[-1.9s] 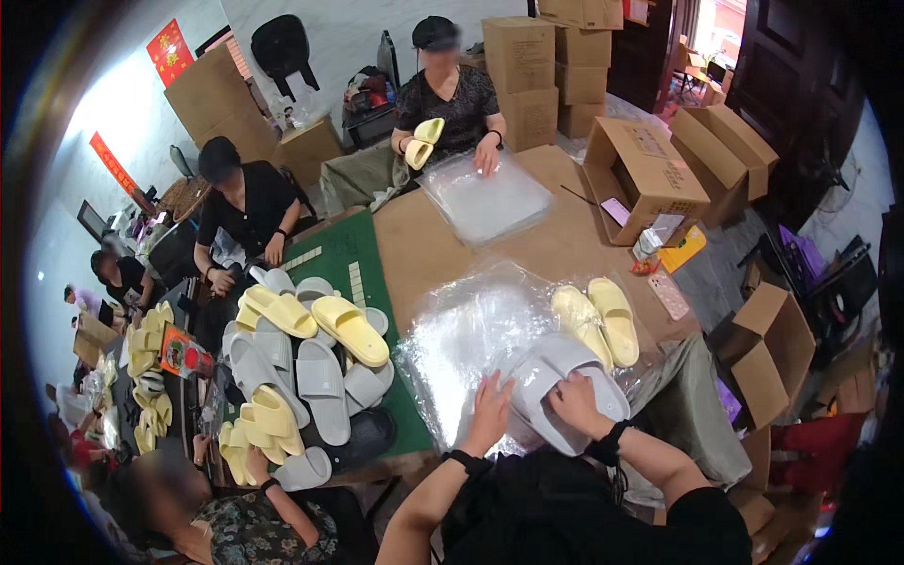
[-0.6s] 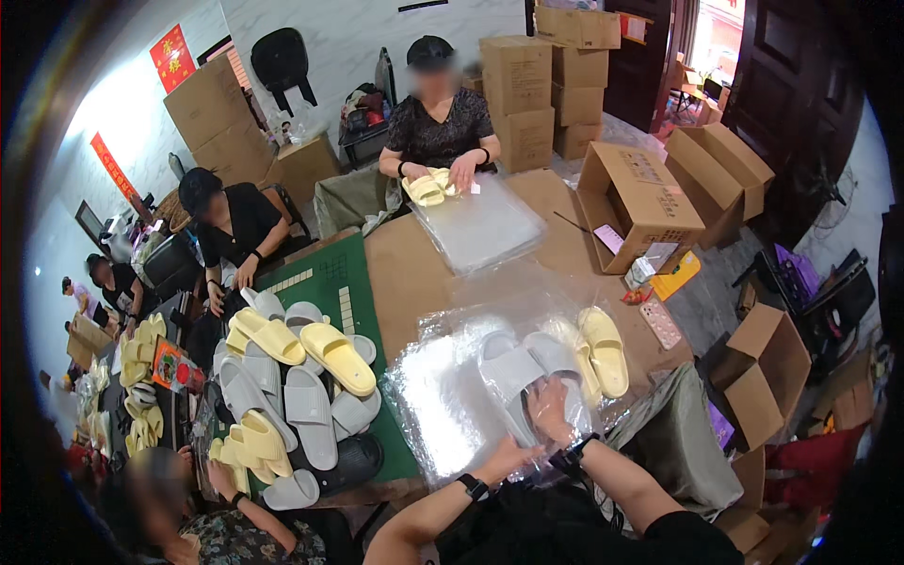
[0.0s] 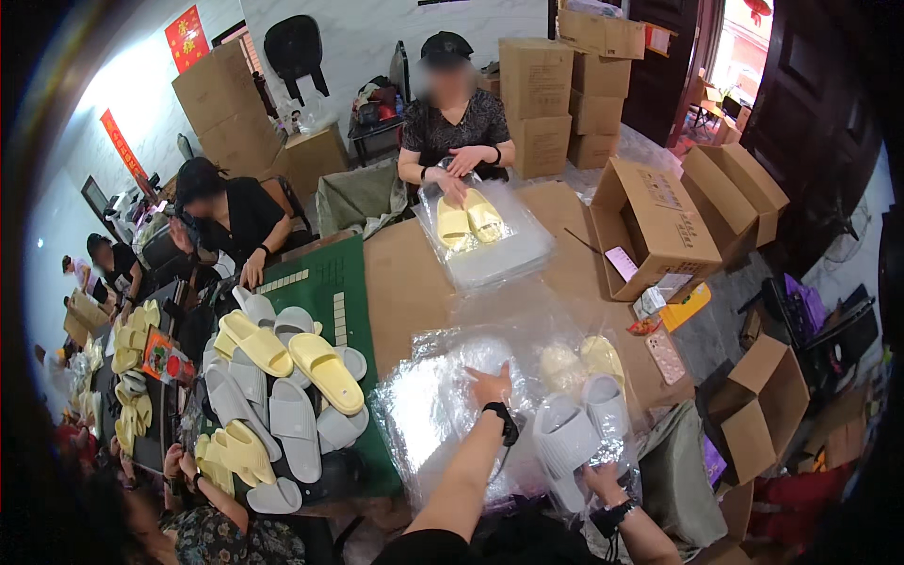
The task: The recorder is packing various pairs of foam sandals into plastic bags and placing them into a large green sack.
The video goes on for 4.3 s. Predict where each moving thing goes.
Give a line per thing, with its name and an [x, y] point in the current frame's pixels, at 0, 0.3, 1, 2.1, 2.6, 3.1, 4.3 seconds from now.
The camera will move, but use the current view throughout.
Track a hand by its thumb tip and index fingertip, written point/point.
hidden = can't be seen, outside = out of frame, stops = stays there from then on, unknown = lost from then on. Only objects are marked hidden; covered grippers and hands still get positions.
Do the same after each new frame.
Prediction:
pair of light gray sandals: [582, 435] [590, 422] [581, 381] stops
clear plastic bag: [579, 417] [584, 407] [582, 394] stops
pair of yellow sandals: [240, 453] [240, 453] [240, 453] [241, 454] [231, 433] [243, 348] [254, 340]
pair of gray sandals: [237, 395] [237, 395] [237, 395] [237, 395] [247, 391] [266, 298] [313, 322]
pair of black sandals: [336, 476] [336, 476] [336, 476] [336, 476] [336, 476] [336, 476] [306, 453]
left hand: [510, 365]/[465, 370] [478, 387]/[461, 389] [440, 466]/[427, 455] [242, 445]/[243, 442] [223, 411]/[223, 410] [239, 320]/[239, 322] [281, 428]/[280, 441]
right hand: [578, 464]/[582, 453] [591, 446]/[597, 437] [574, 482]/[571, 474] [483, 481]/[467, 463] [482, 483]/[466, 465] [484, 492]/[467, 471] [492, 491]/[477, 470]

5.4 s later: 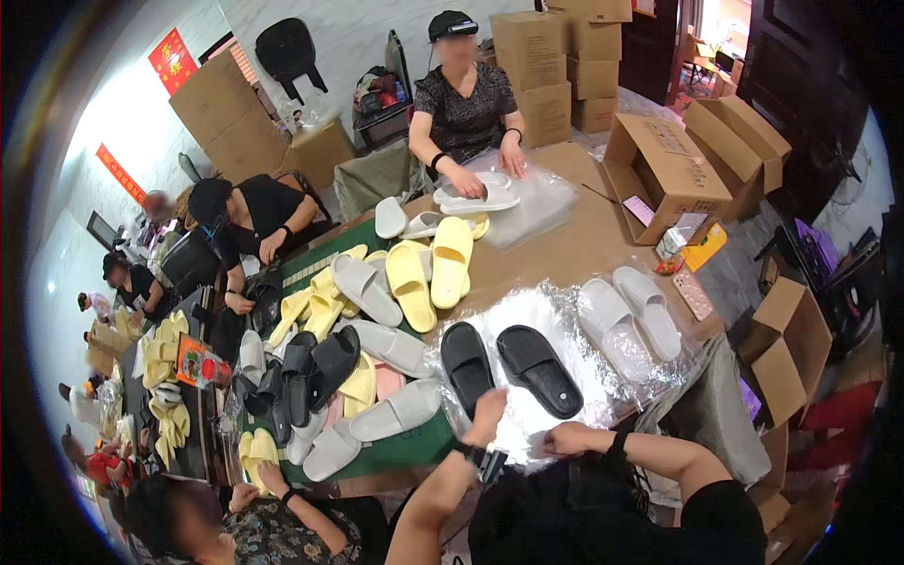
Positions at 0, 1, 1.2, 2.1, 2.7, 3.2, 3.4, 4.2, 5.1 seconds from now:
pair of black sandals: [506, 370] [559, 401] [588, 448] [569, 389] [552, 401] [535, 373] [509, 375] [526, 357] [573, 234]
clear plastic bag: [525, 364] [525, 364] [521, 365] [522, 360] [529, 363] [531, 364] [504, 347] [524, 349] [563, 234]
left hand: [505, 399]/[510, 393] [521, 436]/[513, 412] [512, 418]/[513, 406] [534, 412]/[539, 402] [498, 391]/[489, 379] [505, 416]/[500, 401] [493, 413]/[496, 400] [507, 392]/[506, 385] [550, 387]/[555, 370]
right hand: [545, 449]/[548, 443] [570, 407]/[557, 393] [600, 451]/[584, 440] [559, 404]/[561, 397] [559, 398]/[560, 395] [545, 373]/[547, 373] [518, 374]/[521, 368] [579, 387]/[572, 364] [634, 266]/[622, 249]

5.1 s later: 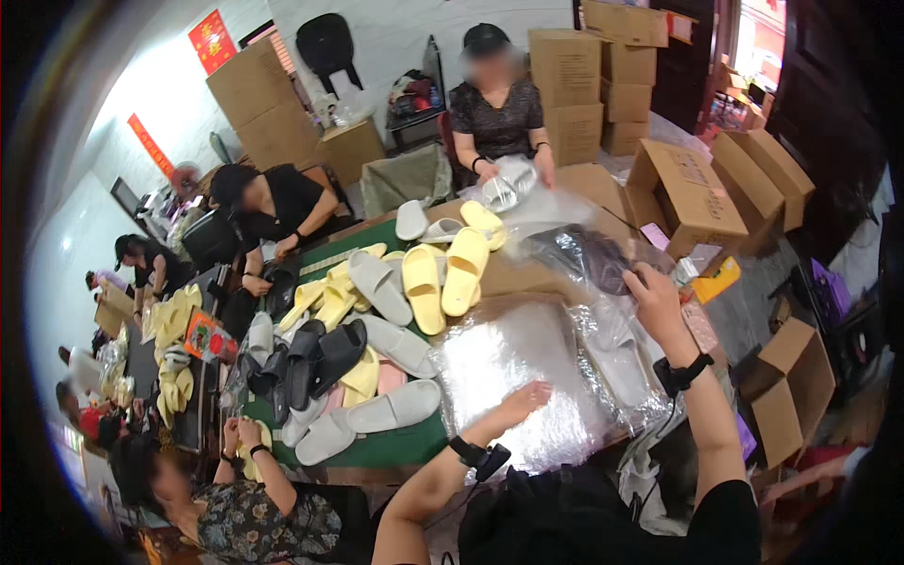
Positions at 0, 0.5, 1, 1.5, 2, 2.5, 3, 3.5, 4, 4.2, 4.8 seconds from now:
pair of black sandals: [582, 256] [605, 308] stops
clear plastic bag: [572, 256] [607, 315] stops
pair of light gray sandals: [394, 376] [394, 376] [395, 367] [517, 374] [526, 379] [519, 360] [520, 351] [554, 476] [574, 435] [570, 419] [504, 366]
left hand: [545, 401]/[552, 385] [519, 426]/[515, 405] [382, 364]/[383, 355] [528, 389]/[529, 374] [508, 457]/[512, 430] [509, 460]/[516, 438] [503, 452]/[513, 431] [504, 424]/[506, 411] [511, 413]/[510, 399] [527, 417]/[526, 396] [519, 406]/[520, 393]
right hand: [638, 292]/[627, 275] [597, 371]/[585, 343] [534, 452]/[509, 428] [526, 472]/[510, 447] [534, 425]/[530, 414] [507, 387]/[508, 378] [527, 367]/[527, 350] [561, 476]/[553, 465] [577, 445]/[578, 438] [558, 446]/[557, 434] [520, 404]/[511, 379]

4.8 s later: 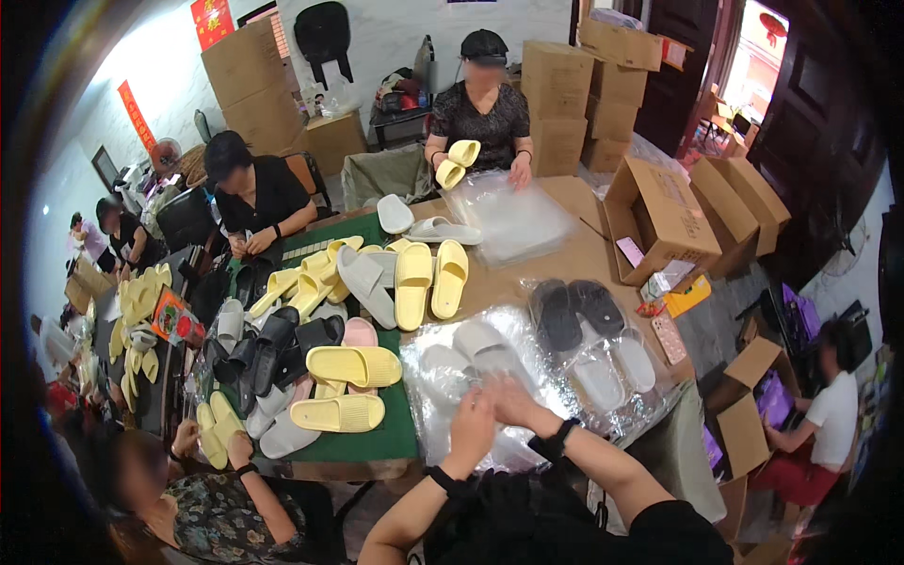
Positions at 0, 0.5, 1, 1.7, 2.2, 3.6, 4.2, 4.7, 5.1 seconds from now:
pair of light gray sandals: [473, 367] [476, 342] [567, 274] [546, 284] stops
clear plastic bag: [476, 379] [469, 351] [563, 278] [549, 292] stops
pair of yellow sandals: [346, 390] [346, 390] [345, 389] [364, 389] [401, 373] [545, 447] [528, 462] [536, 440] [523, 415]
left hand: [490, 406]/[491, 394] [516, 399]/[509, 375] [379, 422]/[354, 407] [379, 382]/[370, 381] [379, 381]/[400, 374] [493, 451]/[490, 429] [466, 439]/[472, 426] [468, 417]/[471, 408] [486, 438]/[501, 422]
right hand: [488, 405]/[480, 380] [519, 342]/[515, 332] [565, 308]/[565, 296] [551, 350]/[557, 335] [466, 471]/[459, 453] [549, 445]/[539, 435] [536, 459]/[529, 460] [533, 444]/[527, 440] [517, 435]/[522, 429]

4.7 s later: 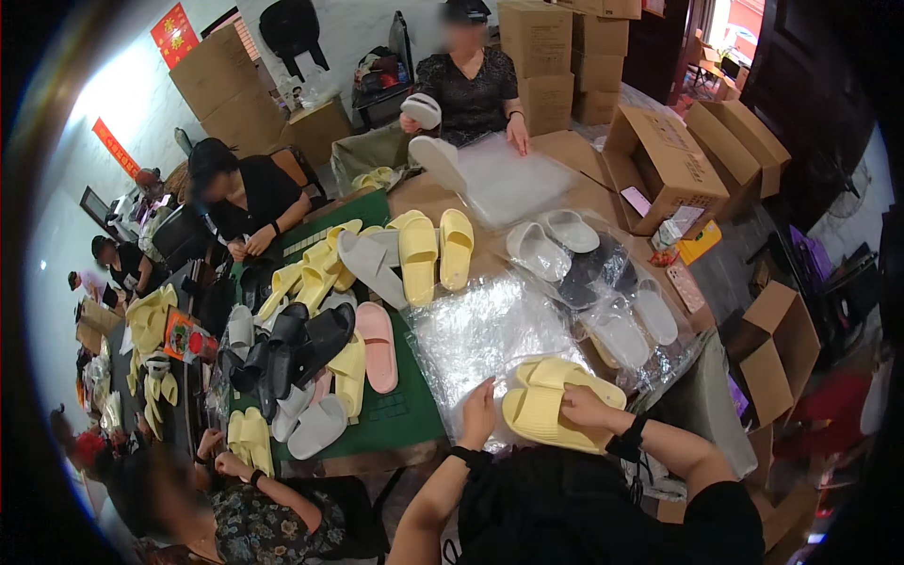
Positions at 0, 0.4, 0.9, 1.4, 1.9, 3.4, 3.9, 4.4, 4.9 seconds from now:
pair of black sandals: [596, 273] [596, 273] [596, 273] [596, 273] [596, 273] [596, 273] [592, 281] [583, 209] [538, 261]
clear plastic bag: [599, 280] [599, 280] [599, 280] [599, 280] [599, 280] [599, 280] [597, 288] [580, 218] [538, 276]
pair of light gray sandals: [552, 242] [552, 242] [552, 242] [552, 242] [552, 242] [552, 242] [543, 252] [525, 235] [484, 258]
clear plastic bag: [557, 249] [557, 249] [557, 249] [557, 249] [557, 249] [557, 249] [549, 259] [526, 244] [486, 271]
pair of yellow sandals: [562, 404] [548, 379] [506, 340] [479, 357] [518, 368] [499, 353] [494, 356] [479, 344] [524, 380]
clear plastic bag: [494, 353] [496, 357] [497, 355] [480, 361] [519, 369] [500, 370] [500, 372] [479, 351] [519, 383]
pair of light gray sandals: [309, 421] [309, 421] [309, 421] [309, 421] [321, 426] hidden hidden [486, 368] [486, 368]
left hand: [492, 390]/[493, 380] [512, 408]/[525, 390] [550, 422]/[569, 408] [482, 378]/[471, 359] [327, 416]/[325, 417] [476, 419]/[492, 419] [480, 412]/[482, 394] [450, 328]/[451, 313] [516, 330]/[522, 304]
right hand: [560, 409]/[553, 405] [543, 402]/[547, 395] [503, 359]/[504, 345] [511, 375]/[508, 374] [571, 322]/[559, 335] [596, 245]/[618, 234] [622, 291]/[624, 292] [551, 247]/[558, 240] [536, 356]/[529, 334]

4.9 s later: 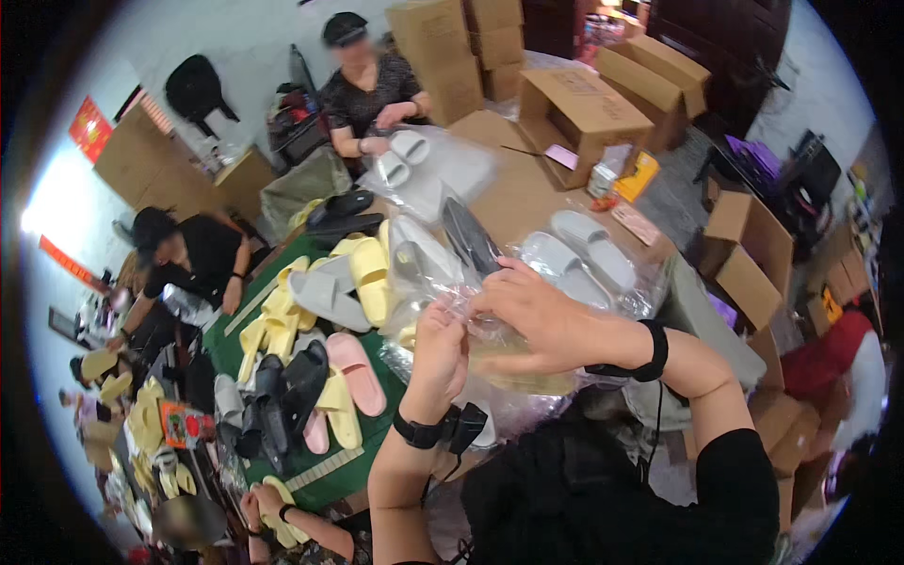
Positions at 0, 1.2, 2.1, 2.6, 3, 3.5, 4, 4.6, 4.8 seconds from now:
pair of light gray sandals: [579, 260] [579, 260] [579, 260] [579, 260] [565, 269] [625, 268] [700, 388] [660, 409] [664, 405]
clear plastic bag: [586, 271] [586, 271] [586, 271] [586, 271] [564, 272] [626, 274] [700, 392] [662, 412] [667, 409]
bagged pair of yellow sandals: hidden [598, 296] hidden hidden hidden [624, 223] [720, 344] [675, 364] [663, 368]
pair of black sandals: [473, 240] [794, 459] hidden hidden hidden hidden hidden hidden hidden
clear plastic bag: [476, 254] [787, 474] hidden hidden hidden hidden hidden hidden hidden
pair of light gray sandals: [425, 254] [787, 430] hidden hidden hidden hidden hidden hidden hidden
clear plastic bag: [429, 266] [783, 442] hidden hidden hidden hidden hidden hidden hidden
pair of yellow sandals: [501, 360] [709, 494] [652, 409] [617, 394] [617, 394] [617, 394] [617, 394] hidden hidden
clear plastic bag: [497, 364] [710, 505] [663, 403] [618, 393] [618, 393] [618, 393] [618, 393] hidden hidden
large green sack: [695, 325] [673, 357] [684, 362] [686, 355] [682, 355] [692, 354] [678, 357] [691, 356] [685, 354]
left hand: [473, 313]/[472, 287] [627, 403]/[640, 377] [615, 428]/[626, 436] [610, 432]/[612, 435] [601, 427]/[618, 424] [602, 418]/[619, 422] [615, 416]/[637, 421] [611, 423]/[606, 424] [610, 422]/[608, 422]
right hand: [497, 333]/[483, 313] [781, 503]/[793, 496] [693, 379]/[693, 371] [638, 261]/[651, 254] [602, 299]/[621, 294] [667, 309]/[679, 297] [717, 399]/[717, 383] [681, 419]/[676, 397] [689, 414]/[694, 391]

